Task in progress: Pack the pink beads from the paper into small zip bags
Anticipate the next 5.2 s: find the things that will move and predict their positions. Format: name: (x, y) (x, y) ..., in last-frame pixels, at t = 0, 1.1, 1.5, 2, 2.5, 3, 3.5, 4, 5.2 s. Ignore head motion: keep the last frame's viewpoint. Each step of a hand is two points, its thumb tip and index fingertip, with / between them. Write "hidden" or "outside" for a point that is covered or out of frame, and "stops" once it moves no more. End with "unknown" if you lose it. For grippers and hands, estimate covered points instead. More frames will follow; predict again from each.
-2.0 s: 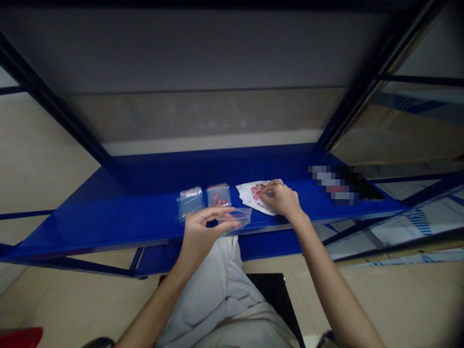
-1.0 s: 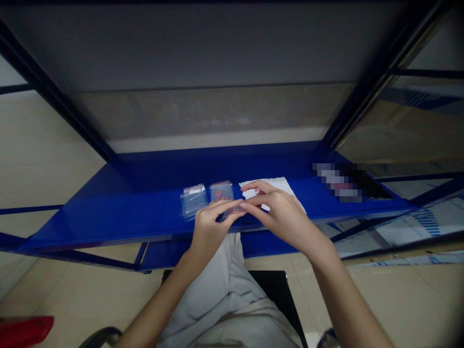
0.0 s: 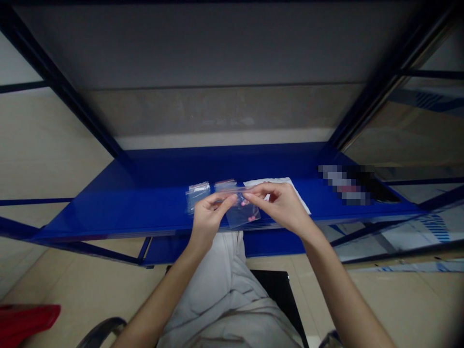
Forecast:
small clear zip bag: (242, 209) (226, 202) (226, 208) (231, 208) (229, 208) (230, 209) (232, 211) (233, 201) (208, 183)
pink bead: hidden hidden hidden hidden hidden (262, 187) (243, 207) hidden hidden
left hand: (236, 197)/(237, 196) (233, 199)/(221, 190) (233, 201)/(225, 190) (232, 200)/(229, 195) (236, 206)/(229, 210) (235, 206)/(232, 208) (238, 208)/(241, 205) (237, 200)/(239, 194) (209, 180)/(209, 174)
right hand: (245, 197)/(243, 200) (273, 194)/(270, 192) (269, 191)/(270, 192) (266, 190)/(270, 193) (267, 194)/(268, 194) (264, 188)/(264, 188) (243, 206)/(240, 205) (246, 198)/(236, 198) (275, 188)/(273, 185)

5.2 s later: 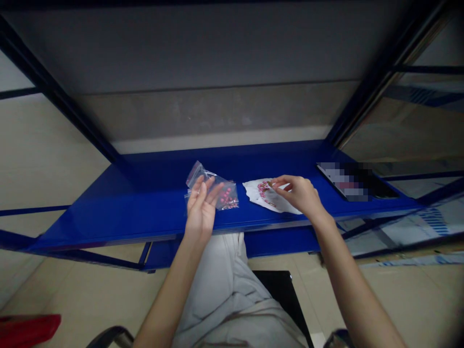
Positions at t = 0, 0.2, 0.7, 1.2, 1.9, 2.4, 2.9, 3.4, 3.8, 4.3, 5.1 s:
small clear zip bag: (206, 186) (211, 188) (218, 197) (220, 203) (231, 211) (232, 201) (225, 208) (226, 215) (230, 210) (240, 213) (239, 216)
pink bead: hidden hidden hidden (265, 195) (243, 204) hidden hidden hidden hidden hidden hidden
small gold piece: hidden hidden hidden hidden hidden hidden (270, 184) (269, 184) (271, 181) (250, 211) (246, 213)
left hand: (207, 183)/(207, 177) (211, 185)/(210, 179) (231, 198)/(222, 188) (227, 194)/(224, 196) (236, 204)/(237, 207) (239, 203)/(240, 197) (232, 201)/(231, 198) (238, 210)/(228, 204) (239, 209)/(236, 205) (241, 209)/(246, 207) (249, 211)/(249, 209)
right hand: (274, 188)/(272, 185) (276, 190)/(271, 190) (265, 194)/(264, 195) (267, 195)/(269, 195) (246, 204)/(241, 203) (249, 201)/(240, 200) (274, 181)/(272, 177) (272, 188)/(273, 188) (271, 186)/(274, 185) (259, 213)/(254, 212) (252, 212)/(252, 212)

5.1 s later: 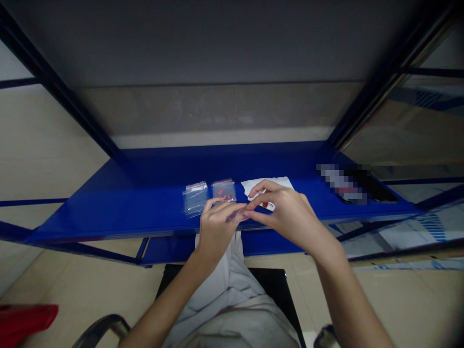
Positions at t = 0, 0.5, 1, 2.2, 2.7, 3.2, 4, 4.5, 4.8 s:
small clear zip bag: (236, 215) (234, 213) (233, 212) (247, 214) (243, 212) (242, 212) (238, 218) (236, 219) (236, 209)
left hand: (246, 210)/(247, 208) (236, 195)/(247, 200) (228, 194)/(235, 194) (238, 198)/(239, 214) (234, 198)/(241, 209) (236, 200)/(240, 216) (238, 206)/(241, 213) (233, 209)/(239, 218) (223, 207)/(229, 211)
right hand: (249, 211)/(250, 212) (244, 215)/(239, 206) (245, 205)/(243, 189) (240, 195)/(250, 202) (242, 194)/(249, 203) (241, 193)/(249, 206) (236, 199)/(251, 208) (236, 202)/(240, 209) (238, 198)/(251, 202)

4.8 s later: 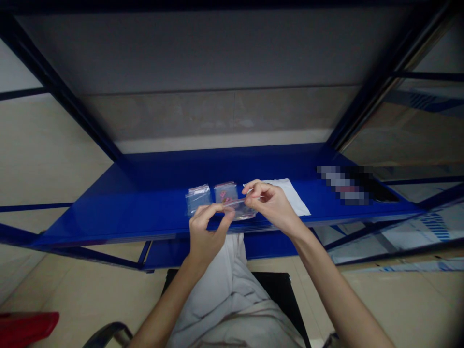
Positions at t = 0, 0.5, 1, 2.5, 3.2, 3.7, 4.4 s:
small clear zip bag: (240, 210) (238, 213) (222, 212) (218, 197) (223, 194) stops
small clear zip bag: (199, 199) (199, 199) (199, 199) (199, 199) (201, 203) (199, 194) (220, 209)
spare clear zip bags: hidden hidden hidden hidden hidden (200, 205) (217, 223)
left hand: (227, 208)/(233, 213) (224, 203)/(231, 209) (220, 196)/(227, 201) (218, 196)/(223, 193) (199, 194)/(197, 192) (198, 181)/(196, 183) (222, 196)/(218, 196)
right hand: (242, 199)/(254, 204) (237, 202)/(236, 202) (236, 198)/(234, 198) (232, 193)/(231, 190) (248, 186)/(246, 184) (238, 186)/(235, 179) (224, 203)/(221, 197)

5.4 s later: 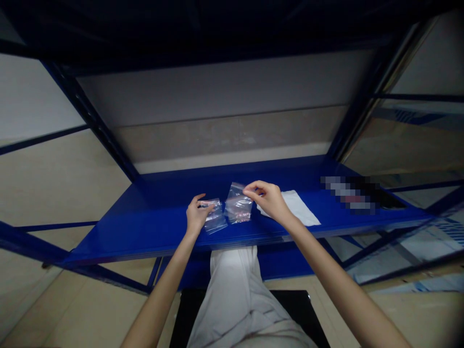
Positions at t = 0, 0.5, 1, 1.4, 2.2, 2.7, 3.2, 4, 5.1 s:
small clear zip bag: (239, 201) (235, 217) (244, 215) (247, 217) (244, 223) (241, 211) (243, 214) (254, 216) (240, 214)
pink bead: hidden hidden hidden hidden hidden hidden (276, 201) (264, 210) (253, 222)
left hand: (216, 204)/(206, 194) (242, 206)/(244, 208) (245, 212)/(247, 212) (244, 217)/(250, 213) (254, 231)/(253, 204) (249, 225)/(246, 201) (248, 227)/(245, 201) (258, 222)/(261, 202) (232, 201)/(247, 198)
right hand: (245, 192)/(245, 193) (244, 218)/(240, 214) (251, 220)/(244, 215) (257, 217)/(252, 213) (253, 233)/(250, 236) (276, 200)/(272, 197) (279, 203)/(279, 202) (267, 213)/(264, 210) (285, 203)/(279, 200)

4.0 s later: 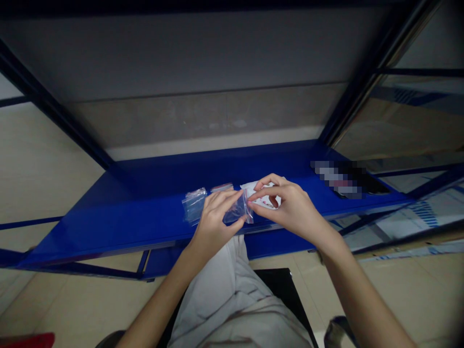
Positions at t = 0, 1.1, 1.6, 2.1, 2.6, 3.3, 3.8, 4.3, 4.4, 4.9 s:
small clear zip bag: (238, 209) (221, 209) (217, 213) (229, 213) (236, 216) (221, 218) (220, 221) (224, 219) stops
pink bead: (249, 202) (237, 216) (232, 223) hidden hidden hidden hidden hidden hidden hidden
pink bead: hidden hidden hidden (264, 184) (244, 205) hidden hidden hidden hidden hidden
left hand: (243, 215)/(247, 193) (212, 193)/(231, 189) (211, 199)/(228, 196) (237, 217)/(238, 195) (242, 219)/(242, 198) (215, 202)/(232, 203) (213, 203)/(232, 203) (218, 203)/(235, 202) (217, 203)/(234, 202) (221, 202)/(236, 200)
right hand: (253, 205)/(250, 202) (273, 191)/(267, 187) (266, 187)/(266, 186) (263, 184)/(264, 183) (247, 207)/(242, 206) (272, 189)/(267, 189) (268, 200)/(267, 199) (265, 201)/(266, 201) stops

